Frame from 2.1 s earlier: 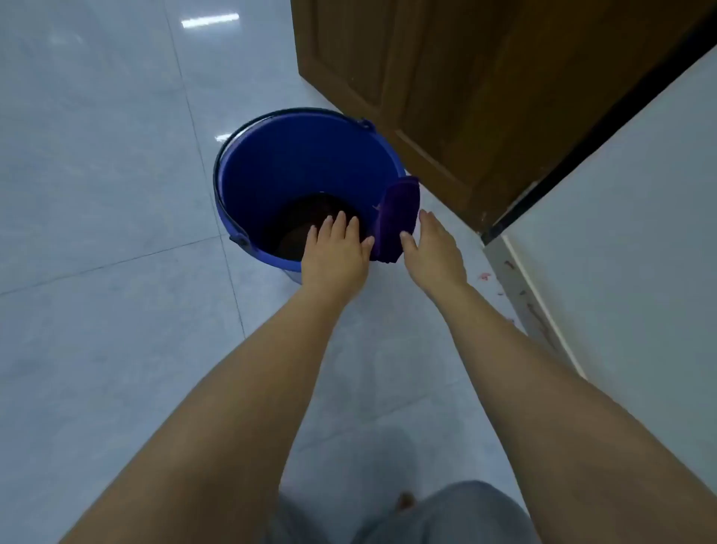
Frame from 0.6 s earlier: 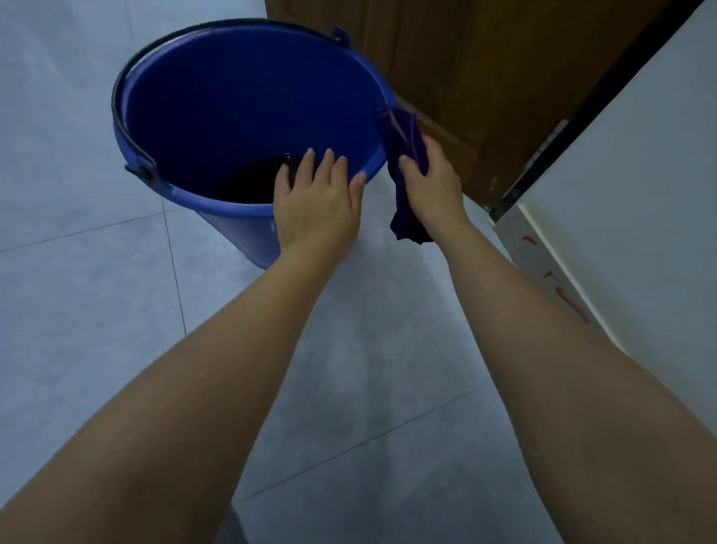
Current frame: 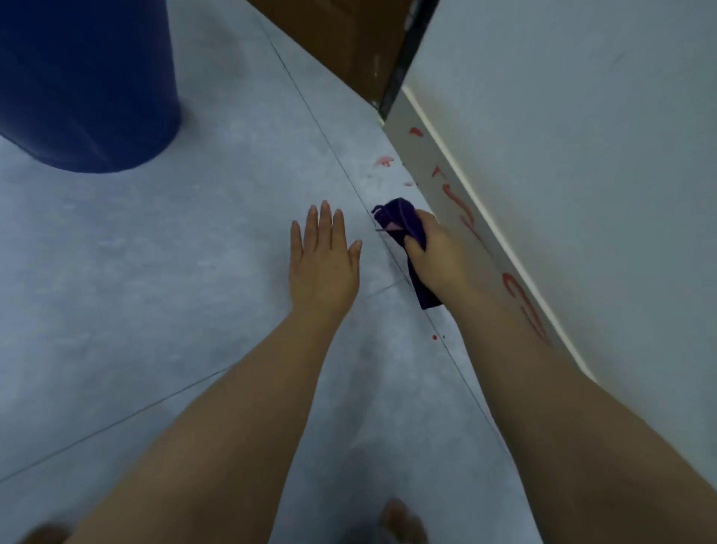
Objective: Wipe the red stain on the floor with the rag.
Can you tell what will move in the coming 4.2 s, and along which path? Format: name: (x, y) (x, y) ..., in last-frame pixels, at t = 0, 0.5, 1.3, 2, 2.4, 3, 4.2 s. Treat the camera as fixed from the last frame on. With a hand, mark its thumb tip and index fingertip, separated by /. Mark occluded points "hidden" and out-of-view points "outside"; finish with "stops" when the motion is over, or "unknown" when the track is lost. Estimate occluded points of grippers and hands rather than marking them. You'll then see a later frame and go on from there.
purple rag: (408, 238) (464, 198) (462, 207) (469, 202) (449, 194) (426, 111) (425, 126)
left hand: (352, 241)/(332, 212) (352, 235)/(333, 209) (350, 236)/(333, 211) (349, 236)/(333, 210) (349, 235)/(334, 209) (328, 197)/(312, 175) (327, 197)/(311, 174)
right hand: (407, 237)/(410, 212) (448, 222)/(432, 181) (451, 230)/(438, 187) (461, 225)/(450, 181) (435, 217)/(424, 174) (412, 133)/(401, 87) (411, 148)/(405, 104)

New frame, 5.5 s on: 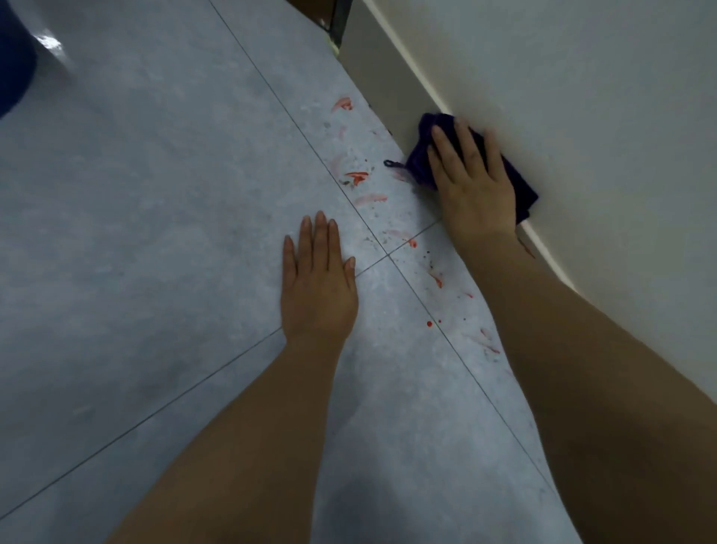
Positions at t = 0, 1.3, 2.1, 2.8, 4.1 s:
purple rag: (468, 166) (446, 120) (506, 237) (545, 292) (485, 187)
left hand: (345, 255)/(324, 220) (343, 255)/(324, 218) (352, 270)/(331, 235) (397, 332)/(375, 291) (396, 330)/(376, 289)
right hand: (449, 195)/(436, 136) (425, 154)/(417, 94) (485, 262)/(466, 218) (529, 314)/(508, 270) (461, 218)/(452, 165)

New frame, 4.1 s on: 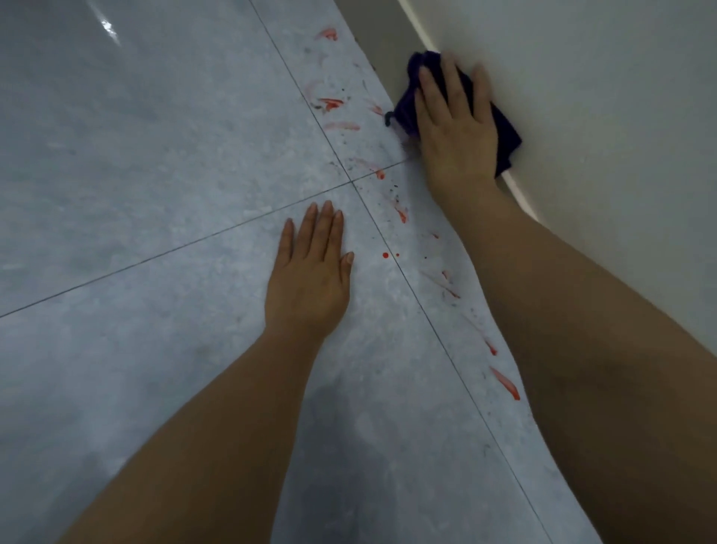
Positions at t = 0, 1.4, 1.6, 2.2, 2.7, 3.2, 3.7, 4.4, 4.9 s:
purple rag: (455, 112) (575, 311) (537, 277) (517, 236) (542, 247) (585, 338) (657, 461) (645, 437) (569, 363)
left hand: (345, 251)/(331, 208) (388, 320)/(368, 275) (385, 317)/(368, 274) (386, 317)/(370, 273) (388, 321)/(368, 276) (430, 406)/(408, 352) (432, 408)/(411, 354) (428, 408)/(411, 357) (413, 396)/(394, 347)
right hand: (429, 148)/(422, 85) (557, 338)/(542, 279) (507, 296)/(498, 244) (489, 258)/(482, 208) (519, 268)/(518, 219) (555, 358)/(537, 310) (634, 481)/(610, 430) (631, 458)/(617, 402) (527, 384)/(533, 331)

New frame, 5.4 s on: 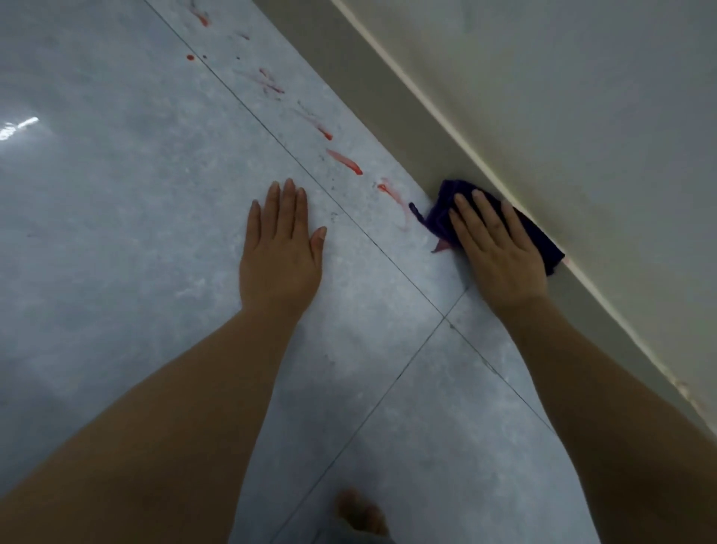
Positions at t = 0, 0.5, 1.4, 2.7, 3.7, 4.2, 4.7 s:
purple rag: (492, 225) (440, 161) (424, 233) (365, 194) (268, 89) (288, 99) (292, 108)
left hand: (317, 227)/(294, 188) (312, 225)/(291, 185) (266, 199)/(249, 159) (247, 182)/(237, 153) (140, 61)/(115, 27) (141, 62)/(117, 28) (111, 33)/(99, 4)
right hand: (483, 251)/(458, 207) (429, 190)/(403, 141) (428, 247)/(437, 213) (361, 209)/(387, 178) (254, 99)/(293, 75) (260, 96)/(311, 92) (274, 103)/(319, 97)

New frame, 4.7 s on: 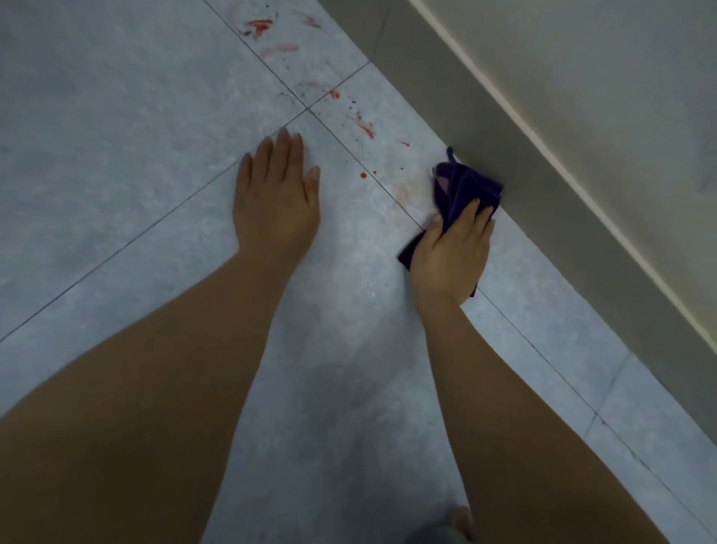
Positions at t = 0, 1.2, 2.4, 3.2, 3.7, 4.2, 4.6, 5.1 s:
purple rag: (456, 218) (389, 181) (344, 118) (347, 112) (287, 86) (324, 82) (330, 84) (331, 97)
left hand: (307, 170)/(287, 135) (287, 161)/(264, 124) (203, 94)/(183, 62) (203, 93)/(184, 59) (203, 93)/(183, 56) (202, 92)/(183, 57) (203, 91)/(184, 57) (211, 91)/(193, 57)
right hand: (443, 218)/(481, 205) (385, 203)/(396, 167) (324, 128)/(358, 103) (343, 123)/(365, 86) (287, 103)/(300, 59) (302, 92)/(323, 58) (313, 88)/(341, 60) (325, 109)/(338, 76)

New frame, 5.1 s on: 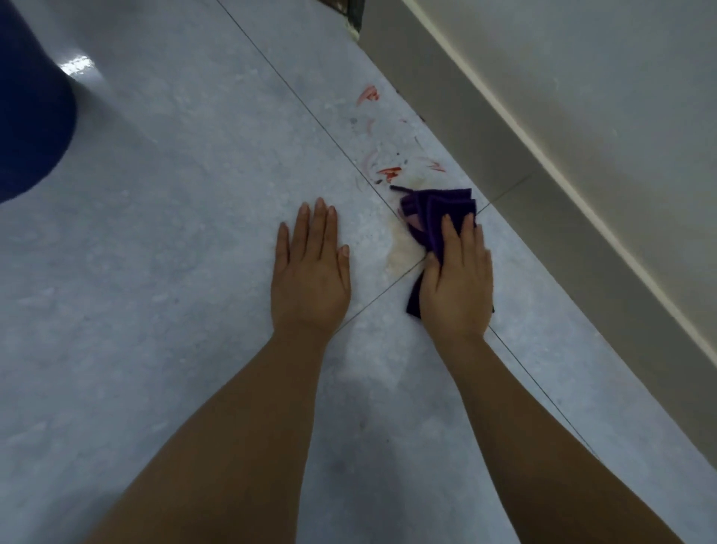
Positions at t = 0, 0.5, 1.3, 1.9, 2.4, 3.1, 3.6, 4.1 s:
purple rag: (445, 242) (409, 240) (443, 242) (431, 212) (407, 171) (371, 163) (408, 208) (406, 242)
left hand: (339, 244)/(324, 208) (330, 244)/(315, 207) (330, 245)/(314, 207) (322, 242)/(295, 208) (324, 242)/(298, 206) (322, 234)/(300, 208) (266, 181)/(247, 150) (260, 179)/(249, 152)
right hand: (439, 256)/(452, 222) (407, 258)/(414, 217) (438, 258)/(457, 222) (425, 228)/(442, 191) (404, 190)/(415, 150) (357, 176)/(364, 139) (391, 216)/(416, 187) (390, 248)/(423, 222)

